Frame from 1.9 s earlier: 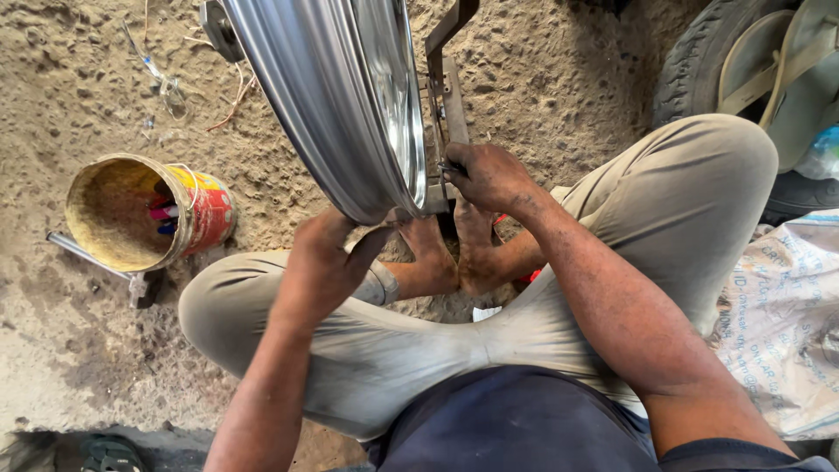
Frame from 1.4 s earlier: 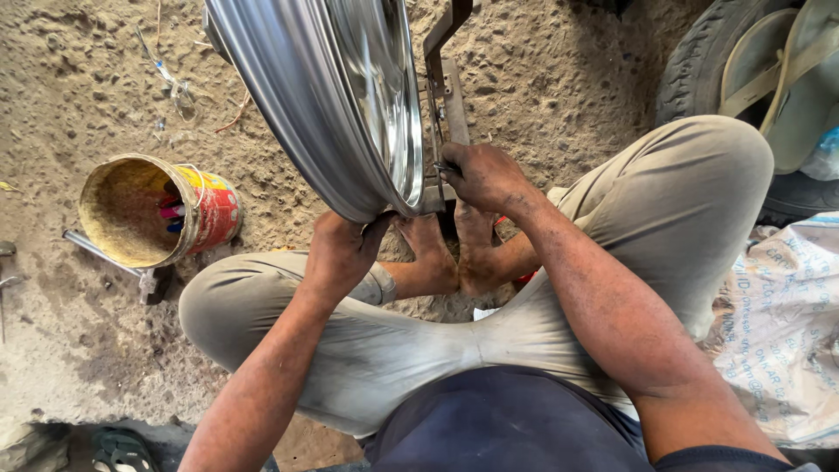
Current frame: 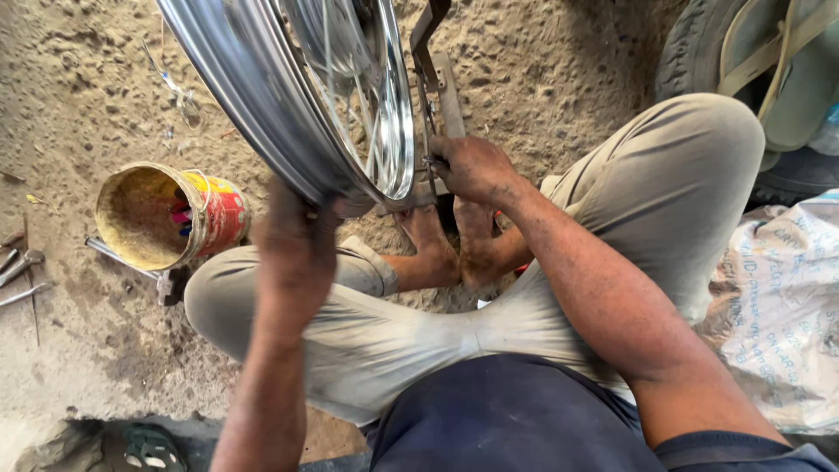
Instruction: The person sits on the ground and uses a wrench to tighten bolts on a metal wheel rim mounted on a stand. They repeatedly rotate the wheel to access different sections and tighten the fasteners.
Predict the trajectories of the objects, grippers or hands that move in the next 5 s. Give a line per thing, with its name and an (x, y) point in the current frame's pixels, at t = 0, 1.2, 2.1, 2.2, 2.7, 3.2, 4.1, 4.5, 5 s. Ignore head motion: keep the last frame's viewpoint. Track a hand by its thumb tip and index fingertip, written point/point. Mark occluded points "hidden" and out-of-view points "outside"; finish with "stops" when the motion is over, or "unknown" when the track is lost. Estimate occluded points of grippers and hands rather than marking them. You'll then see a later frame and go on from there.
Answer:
silver spoked wheel rim: (308, 92) (283, 56) (261, 92) (263, 92) (297, 95) (337, 16) (348, 107) (360, 120) (360, 125)
small metal spoke wrench: (437, 160) (378, 135) (411, 148) (410, 147) (406, 144) (506, 150) (442, 160) (451, 154) (444, 158)
left hand: (331, 187)/(321, 172) (307, 164)/(329, 170) (278, 181)/(284, 142) (280, 182)/(286, 140) (300, 169)/(310, 143) (320, 17)/(323, 2) (346, 233)/(337, 205) (349, 236)/(341, 213) (349, 239)/(341, 219)
right hand: (435, 167)/(437, 161) (367, 149)/(363, 129) (398, 143)/(410, 156) (364, 69)/(379, 87) (415, 135)/(445, 175) (520, 147)/(515, 192) (450, 167)/(443, 163) stops

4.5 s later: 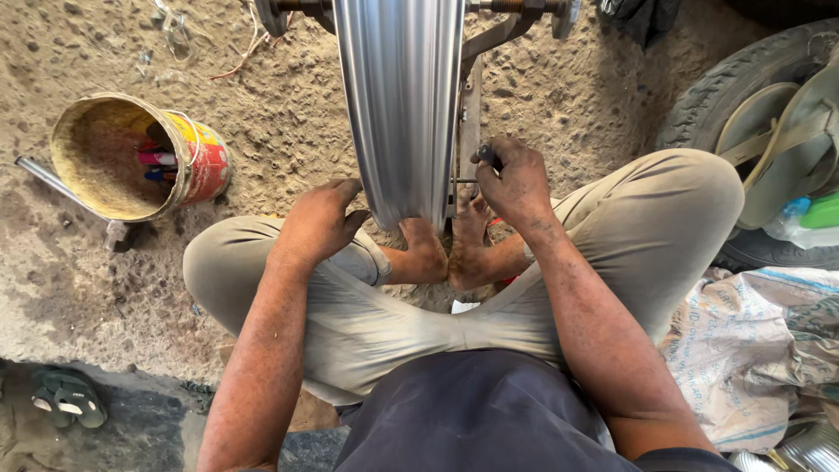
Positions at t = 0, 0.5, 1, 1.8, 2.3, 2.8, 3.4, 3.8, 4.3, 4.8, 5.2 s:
silver spoked wheel rim: (400, 98) (398, 103) (401, 102) (463, 102) (402, 111) (395, 114) (390, 108) (383, 106) (379, 103) (423, 101) (414, 101)
small metal spoke wrench: (485, 155) (478, 157) (477, 158) (470, 170) (466, 177) (463, 179) (462, 180) (463, 178) stops
left hand: (363, 215)/(358, 190) (363, 218)/(357, 197) (364, 219)/(357, 195) (363, 220)/(360, 189) (367, 219)/(365, 194) (366, 220)/(364, 194) (403, 231)/(399, 212) (410, 226)/(406, 207) (411, 217)/(412, 208) (393, 160)/(327, 80) (397, 160)/(336, 86)
right hand: (486, 162)/(480, 161) (481, 162)/(475, 161) (481, 163)/(475, 163) (462, 181)/(465, 172) (463, 179)/(469, 180) stops

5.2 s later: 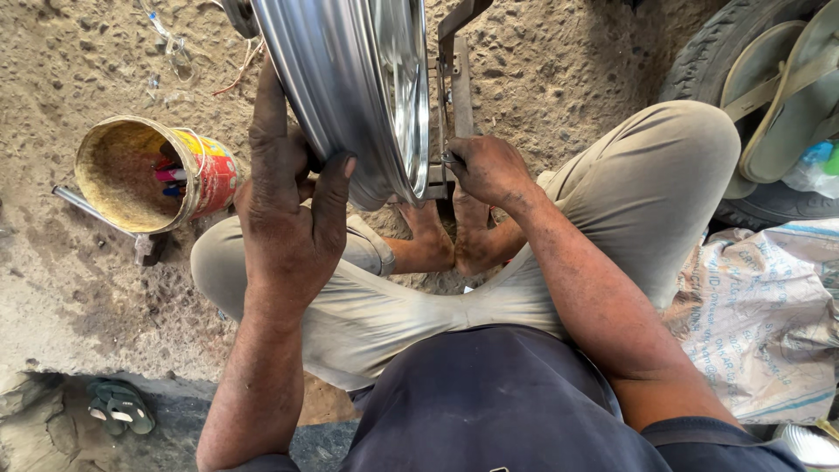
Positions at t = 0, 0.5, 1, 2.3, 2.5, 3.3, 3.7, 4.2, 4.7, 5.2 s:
silver spoked wheel rim: (349, 92) (352, 93) (345, 80) (328, 13) (325, 32) (314, 30) (320, 45) (386, 16) outside (405, 66)
small metal spoke wrench: (451, 157) (449, 157) (453, 157) (430, 163) (420, 138) (423, 156) (424, 163) (535, 165) (544, 133) (529, 120)
left hand: (346, 152)/(260, 86) (358, 165)/(301, 111) (365, 179)/(353, 162) (348, 171)/(354, 165) (339, 170)/(353, 154) (335, 159)/(353, 144) (339, 170)/(355, 157) outside (351, 199)/(341, 158) (356, 199)/(345, 169)
right hand: (448, 163)/(459, 167) (448, 163)/(457, 166) (451, 162)/(457, 164) (418, 167)/(412, 148) (394, 145)/(388, 134) outside/(406, 51) (418, 155)/(441, 183) (554, 159)/(549, 208) (569, 134)/(536, 156) (510, 135)/(502, 125)

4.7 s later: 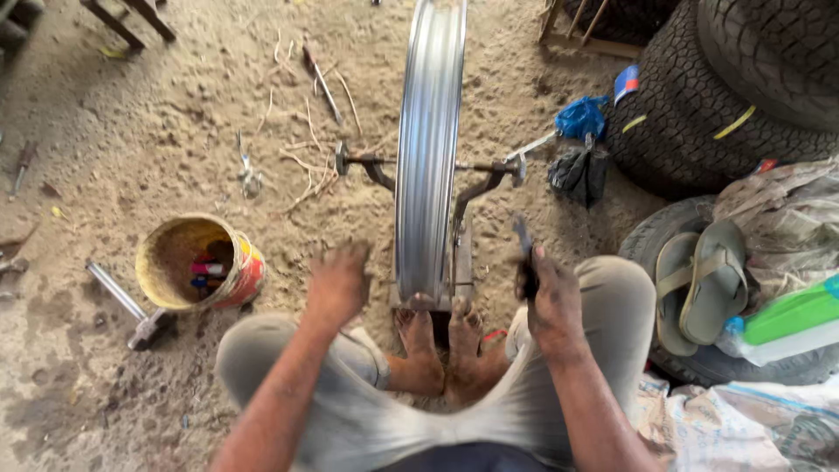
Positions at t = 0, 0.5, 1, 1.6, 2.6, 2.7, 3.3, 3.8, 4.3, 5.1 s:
silver spoked wheel rim: (429, 151) (428, 196) (407, 211) (417, 211) (486, 189) (484, 190) (490, 192) (495, 193) (492, 192) (450, 193)
small metal spoke wrench: (524, 246) (512, 242) (463, 270) (462, 272) hidden hidden hidden hidden hidden hidden
left hand: (368, 280)/(370, 246) (370, 283)/(366, 258) (372, 284)/(370, 262) (381, 283)/(381, 265) (391, 278)/(392, 281) (391, 278)/(392, 281) (392, 278)/(392, 282) (393, 279)/(392, 282) (390, 275)/(392, 277) (377, 262)/(382, 256)
right hand: (541, 249)/(518, 262) (499, 250)/(494, 243) (451, 276)/(466, 282) (458, 273)/(465, 276) (489, 303)/(487, 300) (487, 302)/(484, 299) (464, 306)/(464, 299) (468, 306)/(468, 300) (467, 298)/(471, 294) (457, 291)/(464, 285)

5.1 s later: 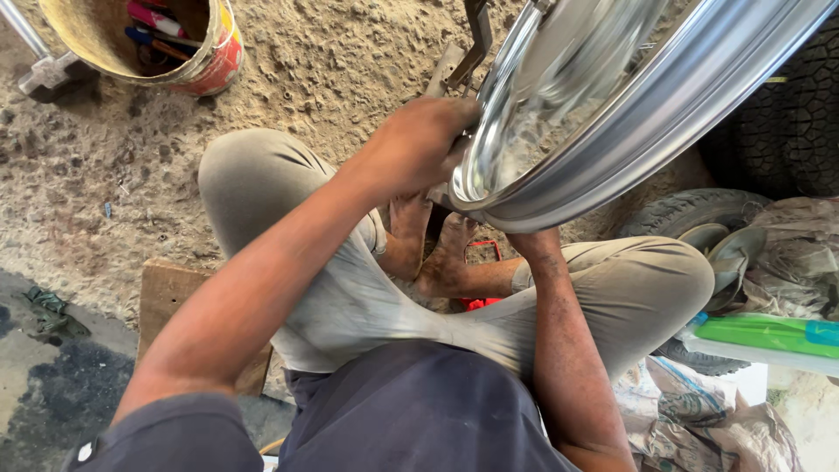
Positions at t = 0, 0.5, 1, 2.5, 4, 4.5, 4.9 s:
silver spoked wheel rim: (623, 111) (617, 110) (616, 110) (628, 98) (639, 99) (637, 105) (625, 104)
left hand: (464, 146)/(467, 139) (433, 152)/(434, 156) (440, 136)/(442, 134) (498, 200)/(506, 169) (613, 117)/(619, 26) (617, 128)/(618, 44) unknown

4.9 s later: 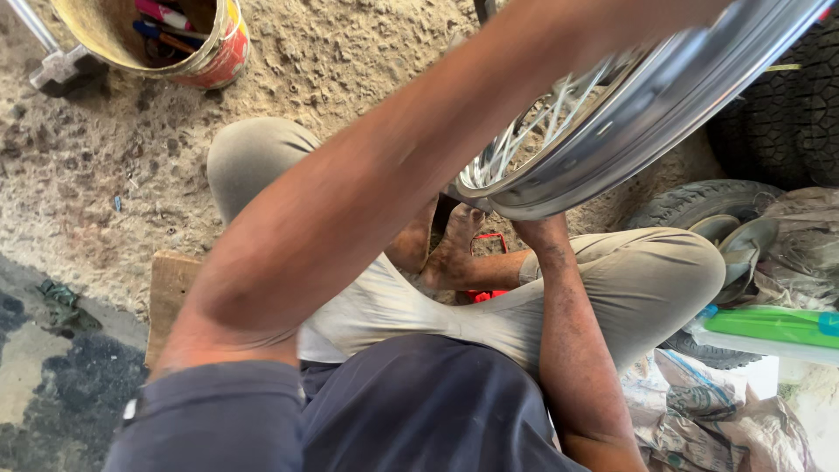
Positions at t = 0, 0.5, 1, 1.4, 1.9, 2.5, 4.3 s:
silver spoked wheel rim: (642, 92) (629, 93) (617, 133) (641, 119) (655, 49) (689, 85) (598, 52)
small metal spoke wrench: hidden hidden hidden (528, 198) (628, 209) hidden (558, 248)
right hand: (499, 193)/(496, 189) (490, 193)/(494, 187) (501, 195)/(515, 171) (530, 208)/(536, 192) (613, 209)/(630, 189) (547, 207)/(551, 194) (560, 268)/(559, 269)

